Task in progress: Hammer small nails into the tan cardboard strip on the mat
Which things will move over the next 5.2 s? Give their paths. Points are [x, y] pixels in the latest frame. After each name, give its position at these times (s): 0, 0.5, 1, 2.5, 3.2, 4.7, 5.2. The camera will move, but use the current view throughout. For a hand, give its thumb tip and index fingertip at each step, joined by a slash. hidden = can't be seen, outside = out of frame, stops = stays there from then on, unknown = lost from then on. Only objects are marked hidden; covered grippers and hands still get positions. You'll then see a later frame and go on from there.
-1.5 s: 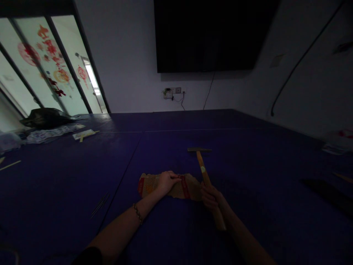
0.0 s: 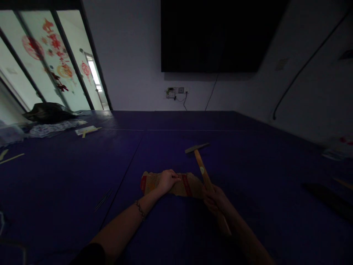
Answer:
wooden-handled hammer: [205, 176] [193, 192] [193, 190] [210, 177] [195, 198] hidden hidden
left hand: [180, 180]/[180, 182] [182, 180]/[181, 180] [182, 181]/[181, 180] [180, 181]/[180, 183] [176, 180]/[178, 182] [100, 198]/[101, 199] [100, 197]/[101, 201]
right hand: [201, 191]/[204, 193] [195, 220]/[200, 226] [195, 222]/[199, 231] [215, 193]/[216, 194] [207, 230]/[210, 237] unknown

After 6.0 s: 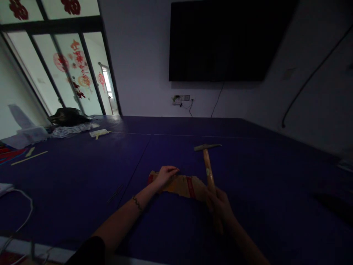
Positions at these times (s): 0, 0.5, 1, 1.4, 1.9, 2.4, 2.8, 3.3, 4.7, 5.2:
wooden-handled hammer: [210, 175] [215, 182] [212, 181] [212, 182] [212, 182] [210, 182] [203, 190] [194, 193] [213, 180] [215, 182]
small dark nail: [179, 171] [183, 177] [184, 179] [184, 179] [183, 179] [182, 180] stops
left hand: [178, 170]/[179, 173] [181, 177]/[183, 179] [184, 181]/[182, 186] [183, 181]/[182, 186] [182, 182]/[183, 185] [182, 183]/[183, 184] [182, 183]/[182, 183] [182, 183]/[181, 184] [169, 180]/[171, 172] [108, 197]/[108, 198]
right hand: [205, 191]/[207, 196] [210, 191]/[212, 197] [208, 192]/[210, 198] [208, 192]/[210, 197] [207, 192]/[210, 199] [207, 192]/[210, 199] [200, 210]/[203, 218] [195, 224]/[197, 231] [207, 190]/[209, 191] [208, 189]/[210, 192]

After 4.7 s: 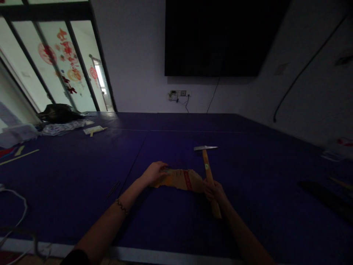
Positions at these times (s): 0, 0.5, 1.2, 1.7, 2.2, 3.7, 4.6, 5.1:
wooden-handled hammer: [208, 172] [211, 174] [211, 173] [210, 173] [210, 174] [209, 173] [186, 186] [212, 170]
small dark nail: hidden hidden [109, 190] [123, 175] [174, 171] [173, 174] stops
left hand: [167, 174]/[168, 167] [105, 193]/[106, 194] [107, 193]/[107, 197] [123, 176]/[123, 176] [174, 172]/[174, 173] [174, 177]/[172, 178] [175, 177]/[173, 178] [174, 177]/[173, 174]
right hand: [203, 182]/[205, 183] [204, 181]/[206, 184] [203, 182]/[208, 185] [203, 181]/[208, 185] [203, 181]/[208, 185] [203, 186]/[207, 191] [190, 214]/[192, 219] [207, 178]/[209, 181]

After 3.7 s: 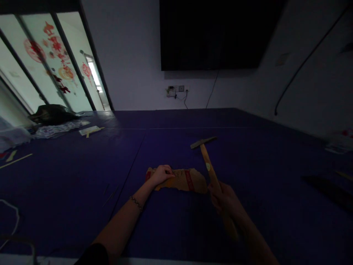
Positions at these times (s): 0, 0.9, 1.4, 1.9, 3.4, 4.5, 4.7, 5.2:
wooden-handled hammer: [211, 172] [188, 188] [215, 169] [218, 169] [213, 172] [212, 172] [205, 174] [183, 186]
right hand: [206, 186]/[210, 191] [194, 217]/[196, 222] [210, 177]/[211, 180] [211, 178]/[214, 183] [207, 181]/[210, 185] [207, 181]/[210, 186] [202, 190]/[205, 195] [186, 213]/[187, 218]

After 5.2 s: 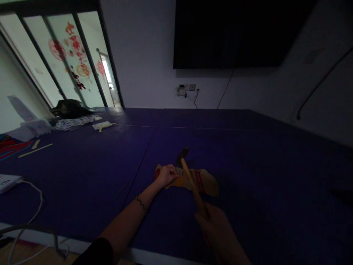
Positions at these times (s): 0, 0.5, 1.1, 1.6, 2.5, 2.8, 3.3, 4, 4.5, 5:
wooden-handled hammer: [194, 187] [191, 189] [231, 166] [234, 174] [235, 176] [232, 175] stops
small dark nail: hidden hidden hidden hidden hidden [151, 169] [175, 173] stops
left hand: [179, 176]/[177, 178] [179, 176]/[177, 178] [181, 178]/[180, 172] [171, 169]/[172, 165] [112, 192]/[115, 194] [150, 170]/[152, 173] [174, 174]/[174, 176] [173, 174]/[170, 176] stops
right hand: [196, 215]/[196, 220] [196, 219]/[196, 223] [226, 179]/[230, 187] [230, 179]/[229, 186] [231, 181]/[230, 185] [228, 181]/[227, 186] [227, 180]/[228, 187] stops

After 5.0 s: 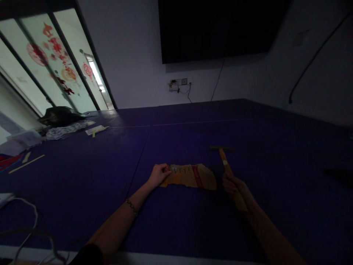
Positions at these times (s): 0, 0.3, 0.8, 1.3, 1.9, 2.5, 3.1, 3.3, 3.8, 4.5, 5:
wooden-handled hammer: [228, 168] [227, 168] [228, 168] [227, 168] [227, 168] [227, 168] [227, 168] [224, 166] [185, 185] [185, 183] [225, 158]
left hand: [171, 173]/[168, 175] [172, 175]/[169, 176] [172, 174]/[169, 176] [172, 175]/[169, 176] [173, 173]/[171, 174] [172, 171]/[171, 173] [172, 172]/[170, 174] [172, 172]/[171, 174] [174, 172]/[171, 173] [174, 173]/[171, 173] [171, 173]/[170, 167]
right hand: [224, 174]/[226, 180] [224, 175]/[226, 180] [224, 174]/[226, 180] [224, 175]/[227, 181] [223, 175]/[227, 180] [223, 175]/[226, 180] [221, 175]/[227, 182] [219, 175]/[225, 185] [188, 209]/[192, 215] [189, 207]/[193, 214] [218, 167]/[223, 174]

